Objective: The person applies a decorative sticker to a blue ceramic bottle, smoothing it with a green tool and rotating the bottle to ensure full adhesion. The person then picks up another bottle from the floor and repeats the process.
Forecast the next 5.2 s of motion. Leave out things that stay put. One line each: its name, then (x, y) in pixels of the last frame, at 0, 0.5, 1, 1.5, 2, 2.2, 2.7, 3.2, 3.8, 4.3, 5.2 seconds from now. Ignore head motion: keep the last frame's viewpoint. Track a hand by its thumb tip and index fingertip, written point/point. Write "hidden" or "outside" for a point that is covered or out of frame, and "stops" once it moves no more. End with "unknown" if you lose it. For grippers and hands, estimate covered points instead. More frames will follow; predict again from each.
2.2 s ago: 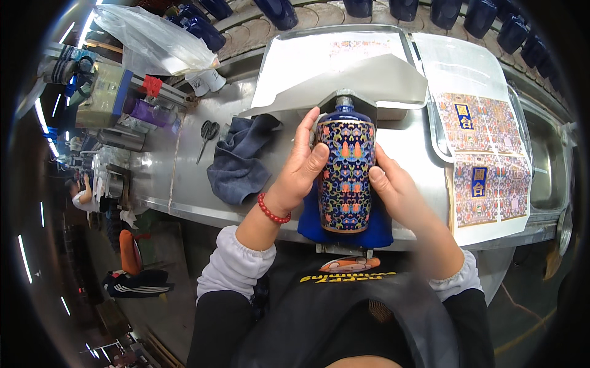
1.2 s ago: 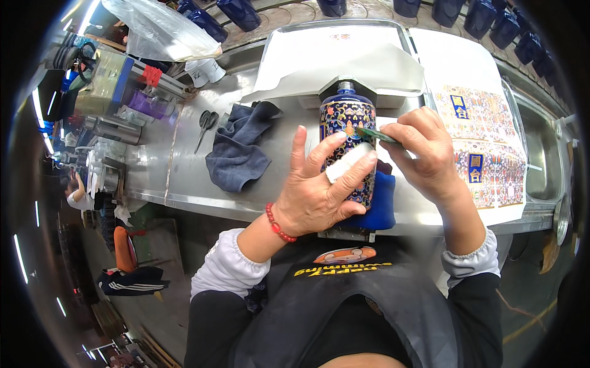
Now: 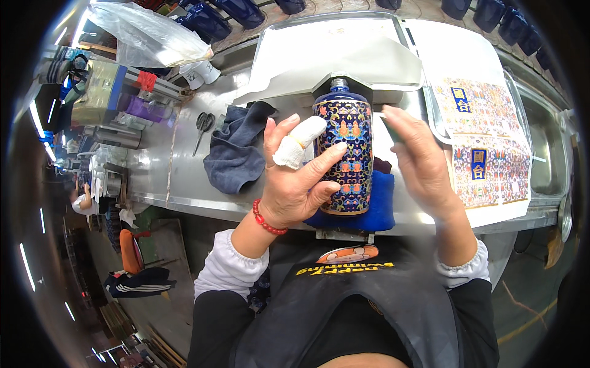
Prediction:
blue ceramic bottle with floral decal: (344, 151) (343, 151) (343, 151) (343, 151) (344, 151) (352, 137) (345, 127) (345, 127) (356, 132) (357, 127) (356, 138)
green scraper tool: (393, 131) (380, 139) (380, 139) (380, 139) (380, 139) hidden hidden hidden (379, 101) (409, 103) (405, 132)
left hand: (347, 190)/(343, 148) (342, 172)/(314, 117) (335, 166)/(316, 117) (328, 154)/(314, 114) (346, 142)/(315, 99) (361, 139)/(320, 95) outside (246, 244)/(223, 229) (373, 194)/(323, 144) (368, 187)/(323, 139) (371, 195)/(327, 138)
right hand: (394, 147)/(388, 116) (352, 147)/(366, 102) (356, 155)/(366, 104) (360, 147)/(366, 106) (355, 145)/(367, 106) (374, 137)/(373, 107) (331, 117)/(334, 100) (338, 114)/(346, 98) (379, 91)/(371, 82) (406, 84)/(400, 73) (405, 120)/(400, 105)

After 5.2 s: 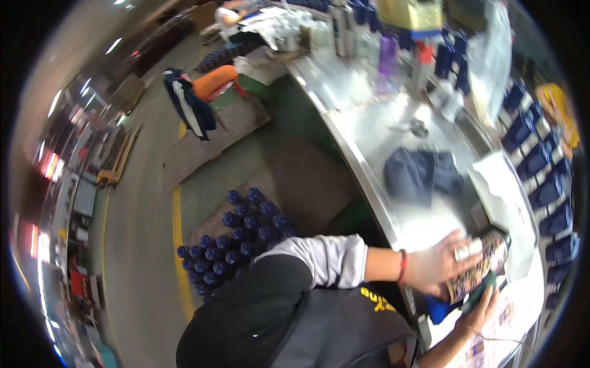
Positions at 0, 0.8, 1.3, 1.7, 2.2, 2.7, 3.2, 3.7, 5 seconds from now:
green scraper tool: (480, 292) (459, 315) (468, 300) (458, 306) (456, 307) (458, 314) (456, 315) (458, 311) (451, 309)
left hand: (445, 297)/(480, 252) (433, 280)/(457, 269) (434, 284)/(463, 252) (435, 284)/(459, 252) (431, 293)/(449, 291) (425, 296)/(443, 294) (422, 299)/(438, 302) (426, 286)/(446, 284) (431, 286)/(461, 245)
right hand: (490, 288)/(493, 279) (459, 315)/(464, 312) (466, 297)/(472, 295) (461, 302)/(463, 301) (461, 301)/(461, 299) (462, 309)/(462, 306) (461, 311)/(462, 308) (461, 307)/(462, 306) (440, 312)/(455, 301)

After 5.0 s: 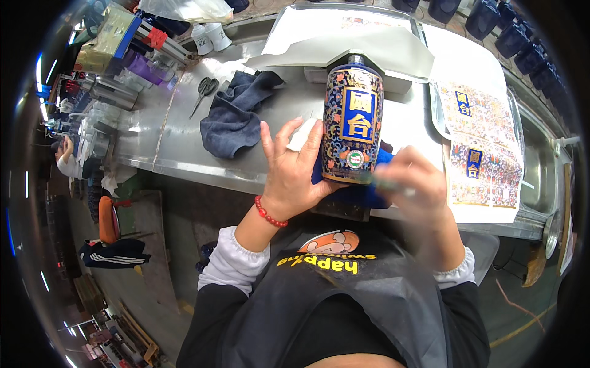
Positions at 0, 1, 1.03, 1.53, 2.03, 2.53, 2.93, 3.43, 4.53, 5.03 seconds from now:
green scraper tool: (383, 182) (402, 148) (399, 150) (403, 159) (397, 158) (394, 141) (391, 127) (386, 108) hidden hidden
left hand: (344, 182)/(318, 123) (349, 181)/(319, 113) (348, 182)/(319, 114) (350, 190)/(319, 114) (347, 195)/(314, 119) (341, 132)/(333, 84) (342, 51)/(363, 72) (336, 50)/(363, 73) (332, 50)/(353, 70) (344, 57)/(352, 72)
right hand: (380, 192)/(376, 173) (402, 151)/(403, 143) (397, 158)/(400, 147) (400, 162)/(404, 153) (397, 162)/(398, 152) (388, 167)/(400, 125) (379, 174)/(401, 135) (380, 117)/(383, 105) (356, 190)/(381, 135) (359, 193)/(378, 140)

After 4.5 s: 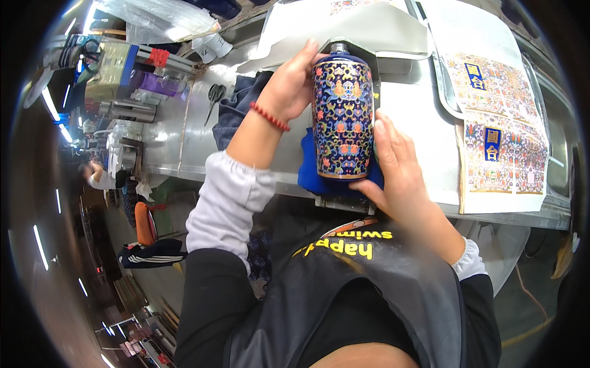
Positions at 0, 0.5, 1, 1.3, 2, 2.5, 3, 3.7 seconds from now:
blue ceramic bottle with floral decal: (343, 115) (344, 121) (343, 118) (340, 121) (344, 121) (343, 121) (343, 121) (338, 129)
left hand: (315, 42)/(344, 57) (330, 46)/(344, 59) (353, 214)/(354, 163) (341, 191)/(341, 142) (343, 186)/(348, 154) (333, 187)/(333, 152) (341, 214)/(349, 186) (335, 46)/(350, 64)

